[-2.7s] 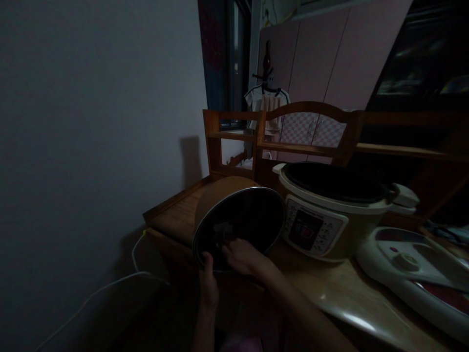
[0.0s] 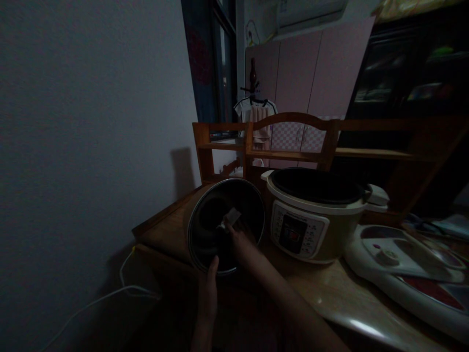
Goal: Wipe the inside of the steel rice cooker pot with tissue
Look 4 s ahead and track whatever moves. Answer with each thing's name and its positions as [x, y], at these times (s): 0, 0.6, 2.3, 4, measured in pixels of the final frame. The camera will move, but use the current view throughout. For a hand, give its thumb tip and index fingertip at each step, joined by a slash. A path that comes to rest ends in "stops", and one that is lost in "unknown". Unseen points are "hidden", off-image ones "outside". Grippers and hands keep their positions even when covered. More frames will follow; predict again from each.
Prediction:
steel rice cooker inner pot: [224, 227] [226, 226] [233, 231] hidden
folded white tissue: [231, 219] [220, 217] [231, 256] [234, 249]
left hand: [216, 260]/[210, 249] [216, 252]/[197, 243] [206, 273]/[208, 261] unknown
right hand: [231, 241]/[226, 217] [229, 240]/[216, 219] [236, 279]/[222, 259] [228, 265]/[230, 265]

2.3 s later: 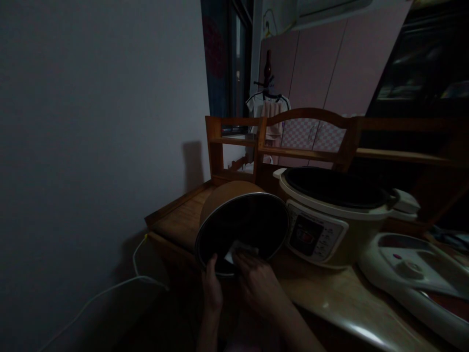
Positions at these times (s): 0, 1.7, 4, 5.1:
steel rice cooker inner pot: [241, 228] hidden [223, 221] hidden
folded white tissue: [240, 252] [243, 246] [260, 237] [225, 261]
right hand: [244, 275]/[231, 255] [237, 261]/[238, 261] [253, 253]/[250, 247] [225, 280]/[220, 267]

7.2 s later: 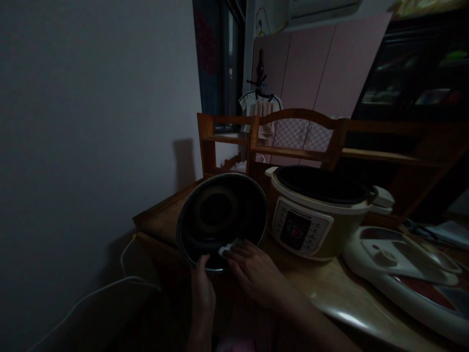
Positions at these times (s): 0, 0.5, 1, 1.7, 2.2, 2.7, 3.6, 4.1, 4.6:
folded white tissue: [229, 248] [249, 234] [247, 232] [254, 229] [246, 240] [227, 254] [249, 235] [253, 227] [251, 230]
left hand: [206, 253]/[208, 251] [206, 255]/[210, 252] [206, 256]/[210, 252] [208, 257]/[212, 253] [208, 258]/[213, 253] [206, 257]/[210, 254] [208, 261]/[211, 254] [204, 253]/[204, 244] [219, 248]/[197, 235]
right hand: [232, 261]/[225, 257] [239, 258]/[238, 247] [244, 247]/[240, 244] [247, 248]/[245, 235] [240, 257]/[238, 246] [227, 286]/[222, 259] [253, 255]/[243, 239] [256, 242]/[245, 232] [251, 243]/[243, 237]

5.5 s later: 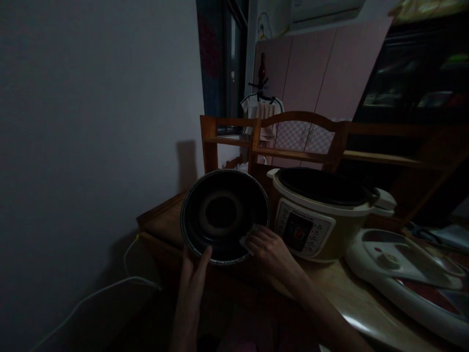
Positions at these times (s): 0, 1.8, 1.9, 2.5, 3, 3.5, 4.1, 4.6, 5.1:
steel rice cooker inner pot: [225, 217] [211, 228] [208, 229] [211, 231] [219, 232] [216, 233] [215, 229] [205, 223] [206, 223]
folded white tissue: [248, 242] [206, 262] [212, 260] [230, 251] [243, 243] [243, 244] [242, 240] [240, 234] [230, 245]
left hand: [210, 244]/[193, 234] [189, 258]/[190, 252] [187, 261]/[188, 256] [191, 270]/[189, 266] [194, 266]/[193, 257] [191, 269]/[190, 262] [189, 264]/[189, 253] [183, 251]/[183, 244] [188, 247]/[188, 242]
right hand: [252, 248]/[247, 246] [207, 287]/[200, 264] [210, 282]/[205, 263] [224, 271]/[224, 255] [237, 264]/[235, 247] [234, 268]/[233, 249] [240, 263]/[236, 243] [247, 258]/[234, 239] [231, 263]/[227, 259]

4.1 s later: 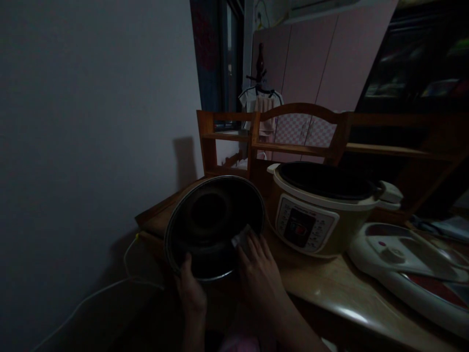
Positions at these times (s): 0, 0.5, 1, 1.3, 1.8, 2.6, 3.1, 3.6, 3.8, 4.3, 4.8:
steel rice cooker inner pot: [215, 227] [204, 221] [205, 221] [215, 223] [218, 225] [216, 224] [215, 225] [218, 225] [219, 225] [219, 227] [225, 227]
folded white tissue: [243, 238] [240, 232] [231, 243] [232, 235] [227, 229] [231, 234] [229, 233] [231, 233] [229, 231] [230, 237] [228, 238]
left hand: [189, 262]/[189, 252] [182, 251]/[182, 242] [187, 247]/[187, 241] [189, 248]/[188, 241] [189, 250]/[187, 241] [190, 258]/[190, 246] [189, 255]/[189, 246] [190, 255]/[193, 247] [192, 255]/[193, 245] [191, 258]/[194, 248] [197, 252]/[198, 245]
right hand: [241, 261]/[237, 241] [247, 255]/[234, 237] [232, 261]/[227, 257] [238, 251]/[235, 253] [228, 245]/[228, 249] [231, 254]/[233, 257] [232, 254]/[233, 257] [237, 250]/[233, 249] [236, 246]/[227, 237] [237, 250]/[229, 241] [238, 247]/[233, 243]

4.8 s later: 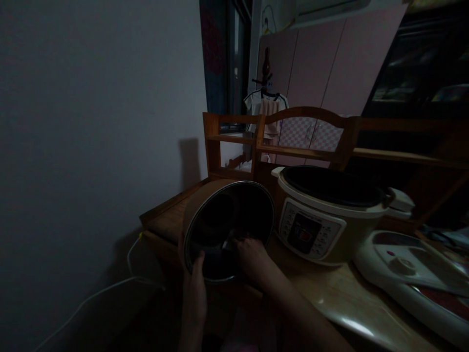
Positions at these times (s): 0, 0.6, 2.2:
folded white tissue: [231, 241] [232, 246] [214, 264]
right hand: [241, 251]/[235, 246] [242, 258]/[238, 257] [218, 285]/[210, 260]

